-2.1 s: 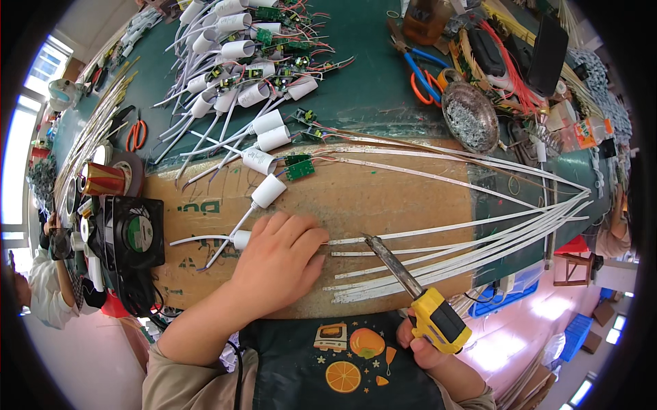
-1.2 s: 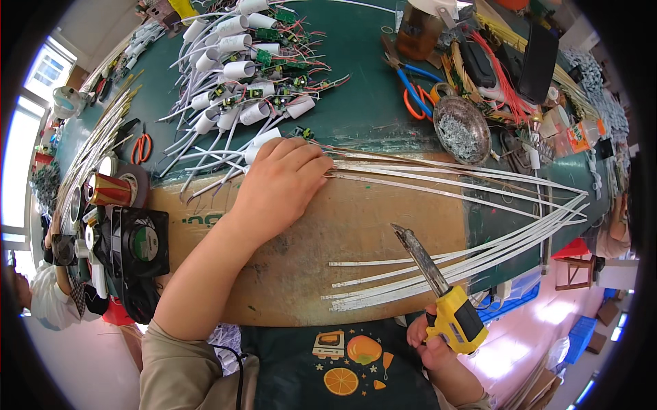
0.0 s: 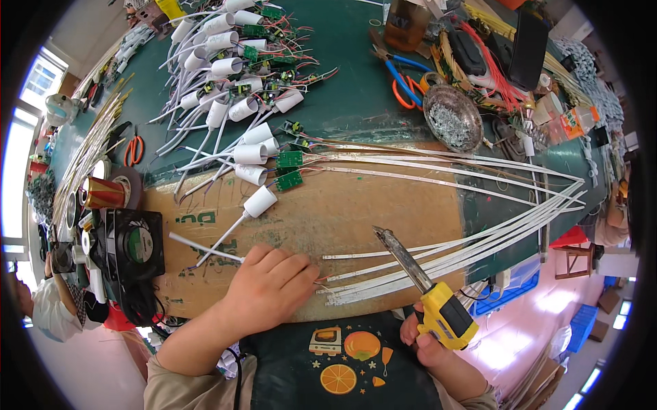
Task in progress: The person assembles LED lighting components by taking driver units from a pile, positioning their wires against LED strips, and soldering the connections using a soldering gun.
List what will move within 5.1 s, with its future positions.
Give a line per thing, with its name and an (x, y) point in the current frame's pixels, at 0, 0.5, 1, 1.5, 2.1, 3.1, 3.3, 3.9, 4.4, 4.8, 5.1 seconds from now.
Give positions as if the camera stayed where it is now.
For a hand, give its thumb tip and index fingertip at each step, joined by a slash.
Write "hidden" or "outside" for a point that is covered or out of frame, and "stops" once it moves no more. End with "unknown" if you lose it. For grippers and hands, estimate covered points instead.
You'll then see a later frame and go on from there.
yellow soldering gun: (441, 307) (424, 323) (415, 334) (413, 335) (420, 334) (389, 323) (387, 325) (387, 321) (390, 325) (420, 331) (418, 336)
LED driver with white cap: (246, 261) (254, 256) (255, 254) (257, 254) (259, 253) (253, 252) (253, 254) (253, 253) (246, 257) (255, 253) (253, 256)
left hand: (302, 283)/(317, 271) (310, 285)/(324, 274) (310, 290)/(322, 283) unknown
right hand: (413, 342)/(412, 303) (400, 349)/(406, 344) (399, 363)/(400, 337) (397, 363)/(399, 338) (402, 361)/(406, 347) (385, 350)/(384, 320) (384, 350)/(383, 320) (384, 349)/(384, 318) (383, 352)/(384, 321) (404, 357)/(407, 343) (401, 360)/(407, 350)

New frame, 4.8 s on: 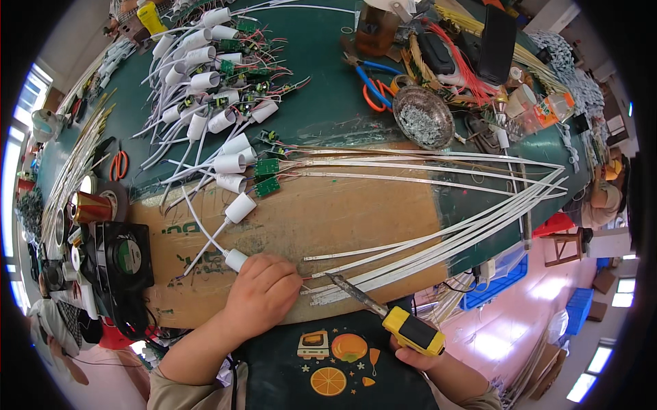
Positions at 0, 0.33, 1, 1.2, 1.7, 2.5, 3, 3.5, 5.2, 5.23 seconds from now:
yellow soldering gun: (407, 327) (405, 332) (403, 329) (399, 328) (399, 326) (410, 327) (411, 328) (411, 328) (430, 311) (434, 309)
right hand: (393, 353)/(395, 339) (391, 357)/(396, 346) (390, 356)/(391, 341) (387, 354)/(387, 336) (387, 354)/(386, 335) (394, 354)/(397, 341) (396, 354)/(398, 341) (395, 353)/(398, 340) (410, 342)/(405, 328) (417, 341)/(409, 318)

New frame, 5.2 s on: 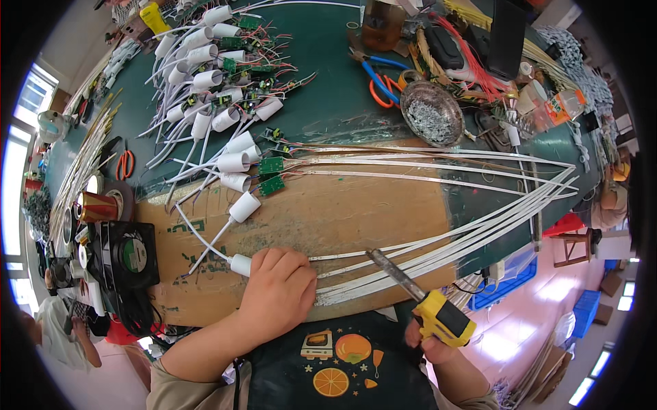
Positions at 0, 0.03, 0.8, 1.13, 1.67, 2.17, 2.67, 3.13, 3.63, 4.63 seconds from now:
yellow soldering gun: (437, 312) (442, 309) (421, 321) (407, 325) (410, 323) (429, 313) (451, 305) (454, 305) (459, 303) (523, 294)
long white LED strip: (438, 239) (438, 239) (438, 239) (438, 239) (438, 239) (438, 239) (438, 239) (438, 239) (438, 239) (453, 184)
right hand: (416, 342)/(412, 328) (424, 342)/(417, 319) (405, 352)/(405, 339) (395, 353)/(397, 337) (398, 352)/(397, 334) (413, 342)/(410, 331) (440, 338)/(426, 305) (442, 338)/(429, 302) (445, 340)/(432, 297) (513, 323)/(491, 285)

